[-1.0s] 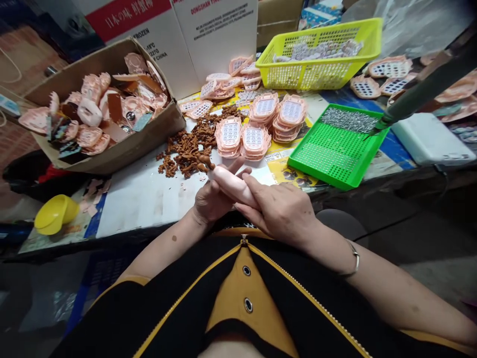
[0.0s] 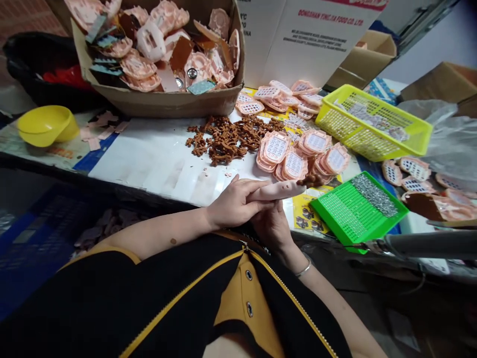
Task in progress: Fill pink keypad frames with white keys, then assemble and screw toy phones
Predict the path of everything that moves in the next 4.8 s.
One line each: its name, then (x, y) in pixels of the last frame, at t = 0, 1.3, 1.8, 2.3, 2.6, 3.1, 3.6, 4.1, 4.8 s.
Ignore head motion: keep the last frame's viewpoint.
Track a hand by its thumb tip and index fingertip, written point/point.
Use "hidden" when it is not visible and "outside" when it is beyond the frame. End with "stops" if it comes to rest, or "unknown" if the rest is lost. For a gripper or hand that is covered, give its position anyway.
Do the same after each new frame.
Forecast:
pink toy phone back shell: hidden hidden hidden hidden outside (192, 107) (195, 122) (208, 131) (237, 180)
green circuit board with wired speaker: hidden hidden hidden hidden (158, 70) (208, 154) (214, 157) (226, 167) (257, 207)
left hand: (273, 204)/(278, 188) (140, 77)/(124, 63) (177, 35)/(162, 18) unknown
right hand: (272, 198)/(262, 179) (217, 186)/(216, 192) (220, 184)/(216, 193) (219, 191)/(216, 195) (216, 173)/(214, 174) (215, 169)/(223, 163) (217, 170)/(219, 166) (243, 168)/(244, 161) (261, 178)/(255, 168)

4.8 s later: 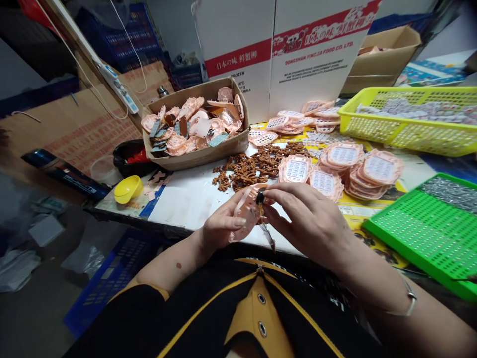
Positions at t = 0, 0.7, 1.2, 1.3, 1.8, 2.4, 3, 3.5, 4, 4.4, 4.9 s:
pink toy phone back shell: (246, 212) (247, 215) (246, 213) (246, 213) (245, 213) (238, 210) (235, 218) (245, 228) (248, 230) (253, 230) (257, 230)
green circuit board with wired speaker: (268, 235) (271, 238) (270, 242) (264, 240) (262, 235) (254, 231) (267, 202) (259, 199) (261, 199) (266, 200) (275, 204)
left hand: (246, 223)/(265, 188) (245, 221)/(265, 188) (243, 221)/(265, 190) (245, 225)/(265, 190) (252, 217)/(262, 193) (250, 198)/(251, 195) (246, 203)/(245, 202) (259, 218)/(259, 217) (257, 214)/(257, 216) (262, 222)/(262, 215) (262, 222)/(264, 213)
right hand: (268, 207)/(258, 200) (266, 201)/(263, 196) (264, 199)/(261, 194) (262, 199)/(260, 194) (259, 201)/(255, 195) (257, 216)/(253, 186) (270, 199)/(271, 188) (264, 193)/(265, 189) (264, 193)/(267, 189) (269, 196)/(274, 192) (279, 199)/(280, 194)

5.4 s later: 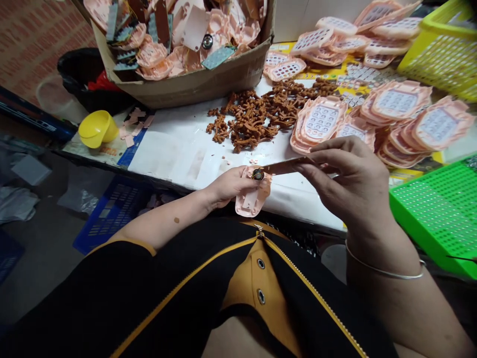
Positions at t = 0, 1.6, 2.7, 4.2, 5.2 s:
pink toy phone back shell: (253, 192) (249, 199) (253, 186) (248, 187) (261, 175)
green circuit board with wired speaker: (286, 166) hidden (252, 185) (249, 188) (261, 175)
left hand: (267, 184)/(267, 181) (265, 190)/(266, 187) (258, 177)/(264, 169) (256, 181)/(261, 172) (273, 178)/(274, 159)

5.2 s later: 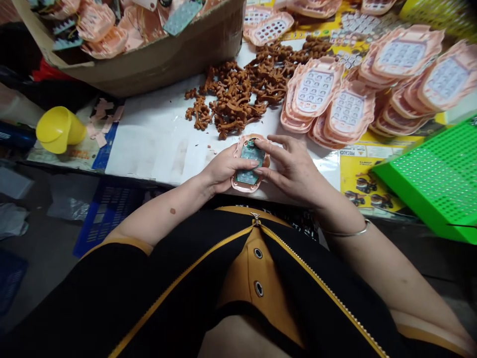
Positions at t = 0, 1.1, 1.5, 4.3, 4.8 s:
pink toy phone back shell: (250, 163) (250, 164) (338, 181) (380, 196) (377, 196)
green circuit board with wired speaker: (250, 163) (249, 164) (336, 182) (379, 197) (377, 197)
left hand: (263, 166)/(263, 143) (266, 167)/(262, 151) (359, 196)/(364, 175) (404, 211)/(409, 195) (399, 210)/(403, 195)
right hand: (257, 171)/(253, 142) (277, 179)/(284, 139) unknown

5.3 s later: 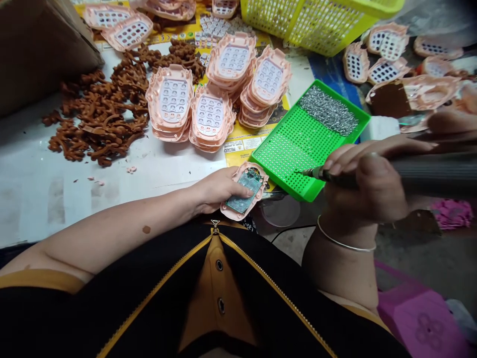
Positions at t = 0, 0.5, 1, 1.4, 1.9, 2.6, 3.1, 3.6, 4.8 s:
grey electric screwdriver: (390, 173) (401, 171) (385, 205) (362, 237) (357, 235) (374, 243) (391, 233) (390, 241) (391, 255)
pink toy phone back shell: (244, 191) (246, 190) (239, 184) (238, 185) (239, 185) (236, 187) (252, 233) (247, 231) (232, 198)
green circuit board with wired speaker: (244, 192) (245, 191) (239, 185) (238, 185) (239, 185) (235, 188) hidden hidden (231, 201)
left hand: (256, 198)/(258, 184) (258, 198)/(259, 185) (249, 190)/(250, 172) (250, 190)/(251, 173) (250, 191)/(254, 174) (244, 194)/(248, 175) (236, 239)/(280, 232) (230, 235)/(270, 229) (238, 213)/(248, 193)

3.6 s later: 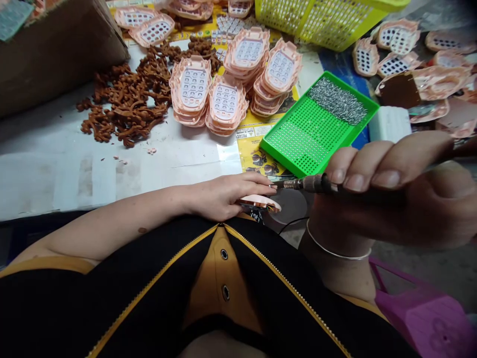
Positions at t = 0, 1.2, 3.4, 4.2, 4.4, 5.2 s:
grey electric screwdriver: (391, 187) (392, 194) (332, 161) stops
pink toy phone back shell: (259, 203) (245, 173) (142, 171) (110, 170) (84, 169) (109, 187)
green circuit board with wired speaker: hidden (244, 176) (142, 173) (110, 171) (83, 171) (109, 189)
brown plastic antler piece: hidden hidden hidden (119, 88) (130, 114) (145, 128)
left hand: (242, 207)/(280, 201) (250, 186)/(260, 170) (146, 177)/(165, 159) (109, 171)/(130, 150) (85, 172)/(103, 146) (114, 194)/(128, 162)
right hand: (433, 174)/(390, 200) (411, 177)/(352, 201) unknown

